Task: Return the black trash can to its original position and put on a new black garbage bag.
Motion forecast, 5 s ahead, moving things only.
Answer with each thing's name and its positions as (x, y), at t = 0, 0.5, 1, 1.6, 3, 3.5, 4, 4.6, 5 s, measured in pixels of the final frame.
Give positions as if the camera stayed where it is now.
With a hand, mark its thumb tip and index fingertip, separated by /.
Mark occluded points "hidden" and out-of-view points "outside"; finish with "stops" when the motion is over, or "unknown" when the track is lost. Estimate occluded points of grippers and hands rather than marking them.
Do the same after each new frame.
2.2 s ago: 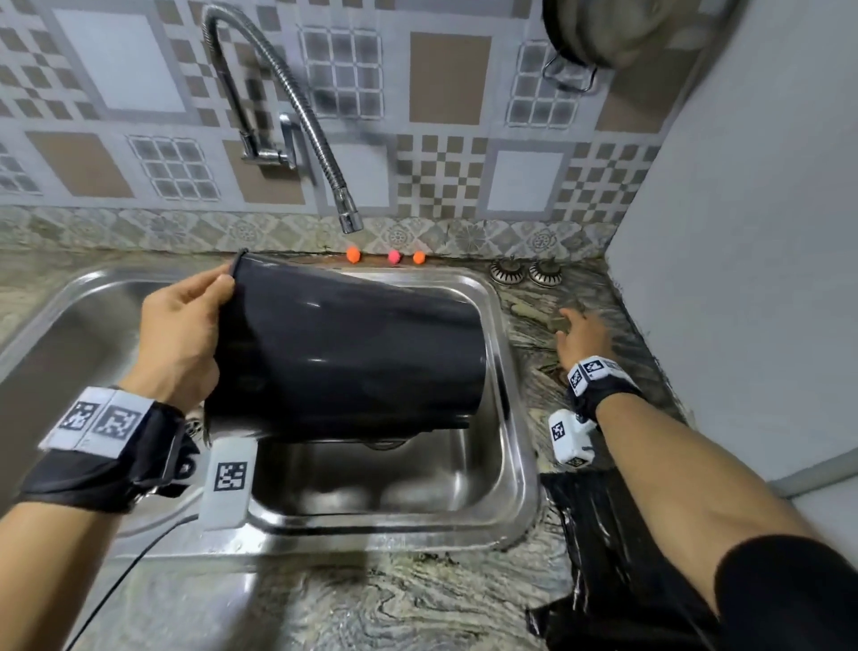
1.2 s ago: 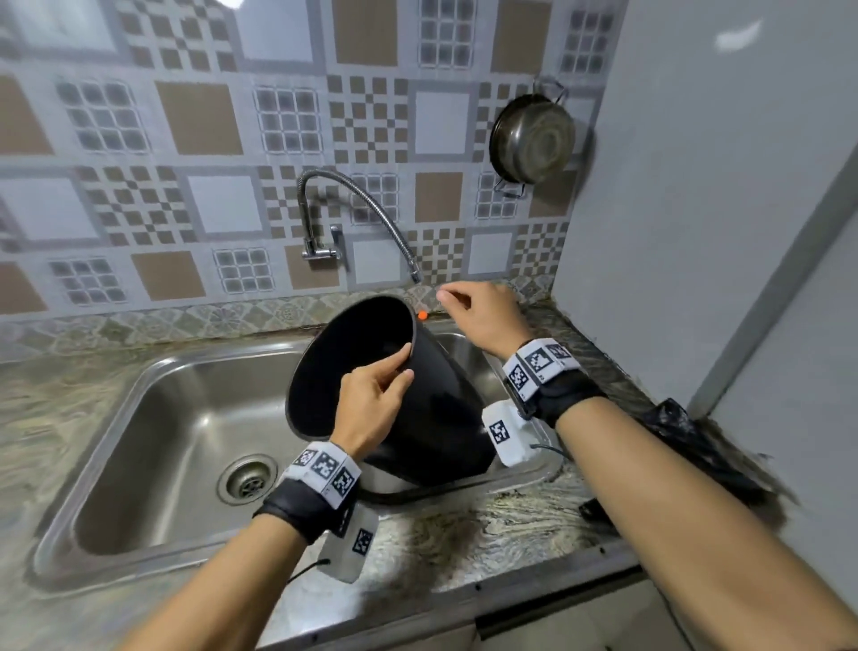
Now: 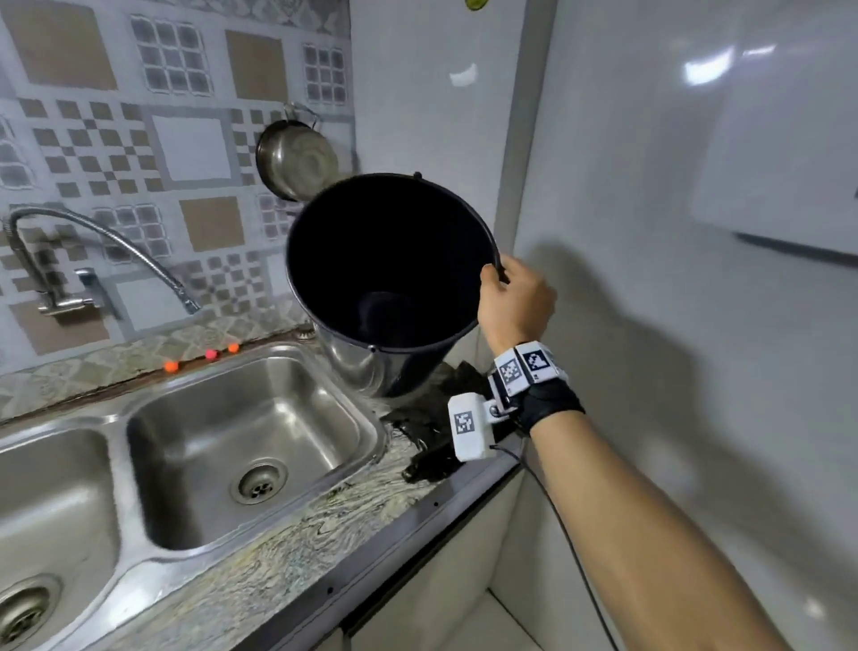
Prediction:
black garbage bag: (436, 423) (436, 423) (436, 423) hidden hidden hidden hidden (604, 574) (570, 574)

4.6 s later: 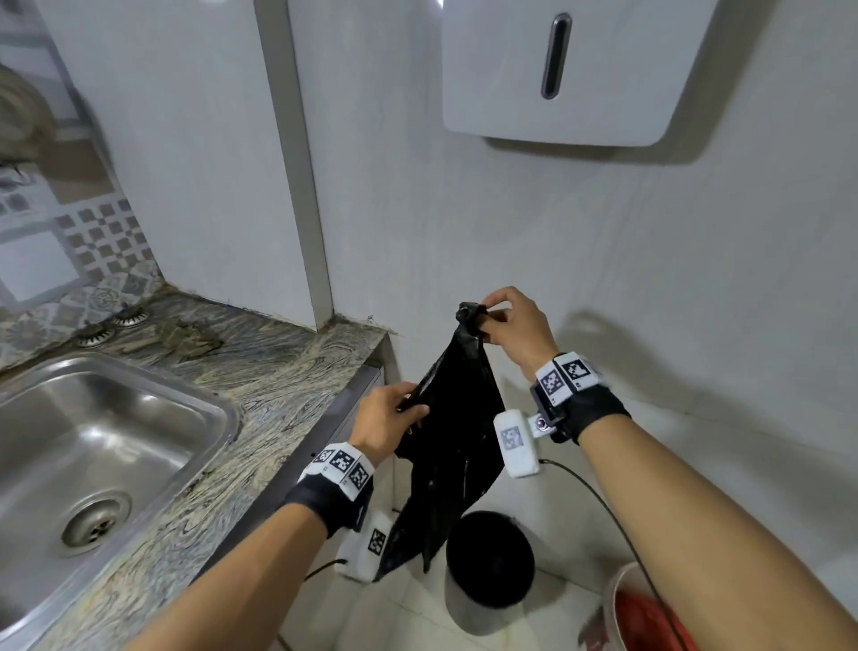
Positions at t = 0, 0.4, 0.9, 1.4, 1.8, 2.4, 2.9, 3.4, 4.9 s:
black garbage bag: (449, 436) (426, 449) (431, 423) (423, 423) (426, 402) (444, 427) (500, 446) (509, 504) (503, 532)
left hand: (426, 410)/(427, 400) (406, 386)/(405, 362) (410, 367)/(406, 345) (364, 346)/(361, 331) (379, 349)/(387, 333) (441, 389)/(442, 354) (448, 465)/(453, 439) (472, 513)/(476, 497) (483, 545)/(489, 532)
right hand: (469, 317)/(482, 310) (455, 359)/(450, 353) (434, 370)/(442, 363) (519, 477)/(509, 471) (540, 521)/(529, 516) (467, 398)/(465, 381) (531, 428)/(528, 411) (541, 499)/(537, 486) (539, 547)/(551, 530)

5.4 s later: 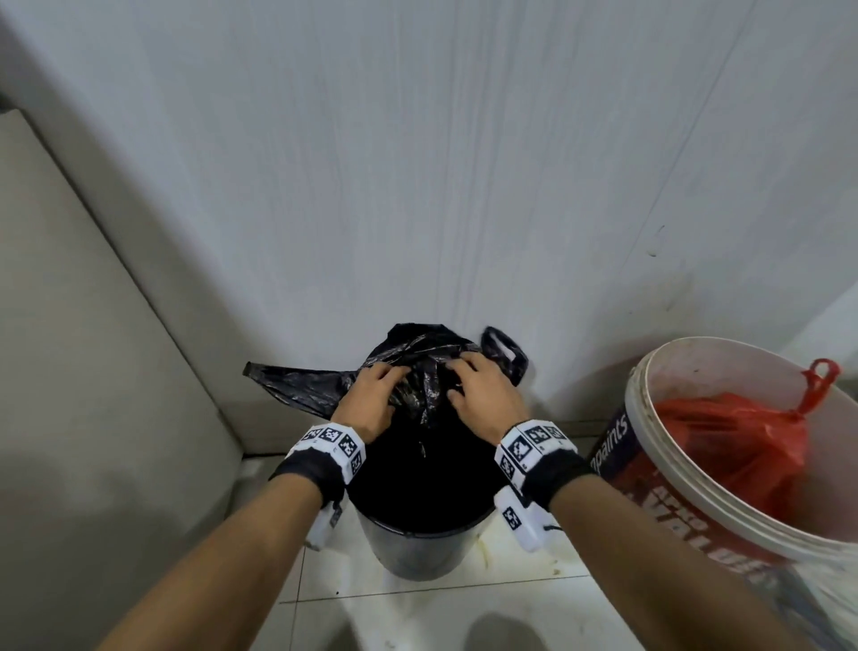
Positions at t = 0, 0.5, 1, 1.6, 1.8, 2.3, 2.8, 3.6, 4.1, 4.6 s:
black garbage bag: (422, 376) (418, 395) (416, 398) (415, 419) (418, 413) (426, 413) (435, 405) (421, 401) (419, 401) (415, 416)
left hand: (387, 409)/(406, 369) (367, 391)/(378, 376) (347, 420)/(374, 405) (391, 444)/(380, 443) (378, 413)/(392, 396) (392, 377)/(398, 382) (409, 379)/(416, 370) (405, 338)/(407, 341) (372, 413)/(390, 373) (372, 420)/(381, 382)
right hand: (451, 389)/(447, 364) (462, 385)/(458, 370) (486, 392)/(477, 399) (452, 404)/(449, 393) (460, 402)/(454, 395) (471, 430)/(460, 426) (485, 386)/(464, 380) (446, 399)/(434, 387) (445, 405)/(450, 370) (445, 410)/(452, 374)

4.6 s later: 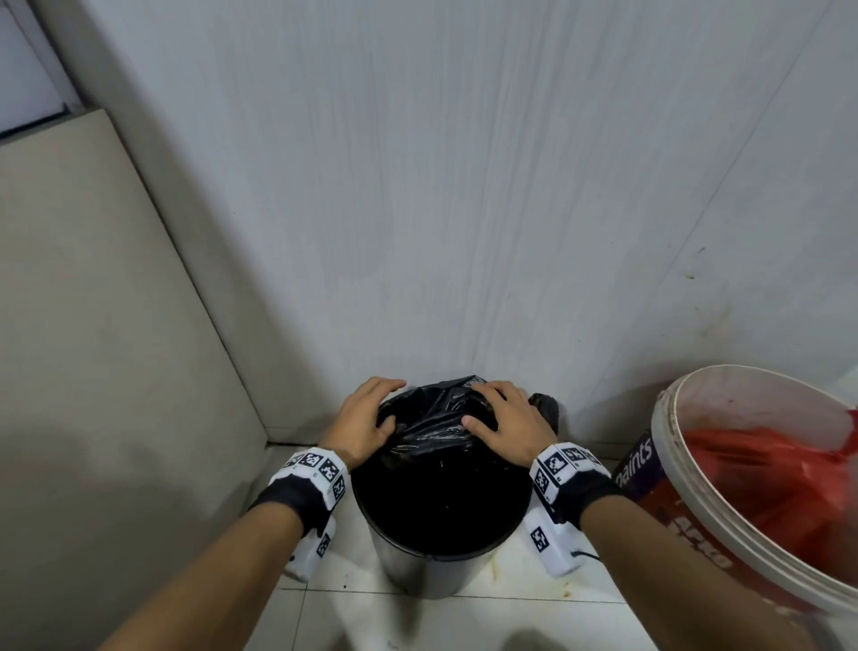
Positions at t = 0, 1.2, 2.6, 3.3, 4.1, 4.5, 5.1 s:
black garbage bag: (434, 419) (435, 409) (432, 476) (434, 476) (439, 509) (447, 525) (456, 514)
left hand: (392, 418)/(404, 383) (423, 450)/(423, 408) (375, 603)/(389, 579) (406, 550)/(357, 476) (386, 425)/(391, 417) (403, 429)/(409, 426) (431, 433)/(442, 419)
right hand: (465, 415)/(475, 380) (467, 442)/(457, 409) (491, 563)/(487, 555) (478, 534)/(515, 461) (500, 429)/(508, 405) (484, 433)/(487, 421) (491, 461)/(479, 451)

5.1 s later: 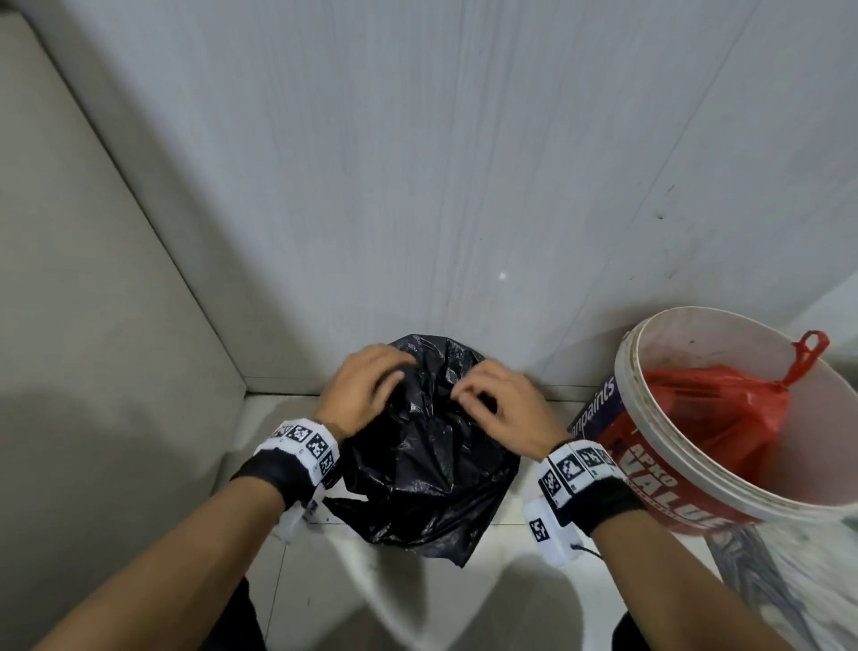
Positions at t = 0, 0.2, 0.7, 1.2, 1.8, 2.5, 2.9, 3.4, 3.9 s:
left hand: (403, 373)/(414, 360) (409, 400)/(428, 386) (414, 418)/(429, 412) (399, 430)/(421, 396) (397, 474)/(407, 403) (420, 433)/(416, 406) (401, 452)/(411, 403) (393, 461)/(412, 419) (364, 411)/(346, 371)
right hand: (460, 396)/(449, 387) (433, 473)/(434, 468) (432, 451)/(427, 443) (431, 459)/(435, 461) (443, 476)/(439, 417) (434, 458)/(429, 422) (446, 468)/(437, 425) (437, 459)/(432, 420) (489, 393)/(497, 363)

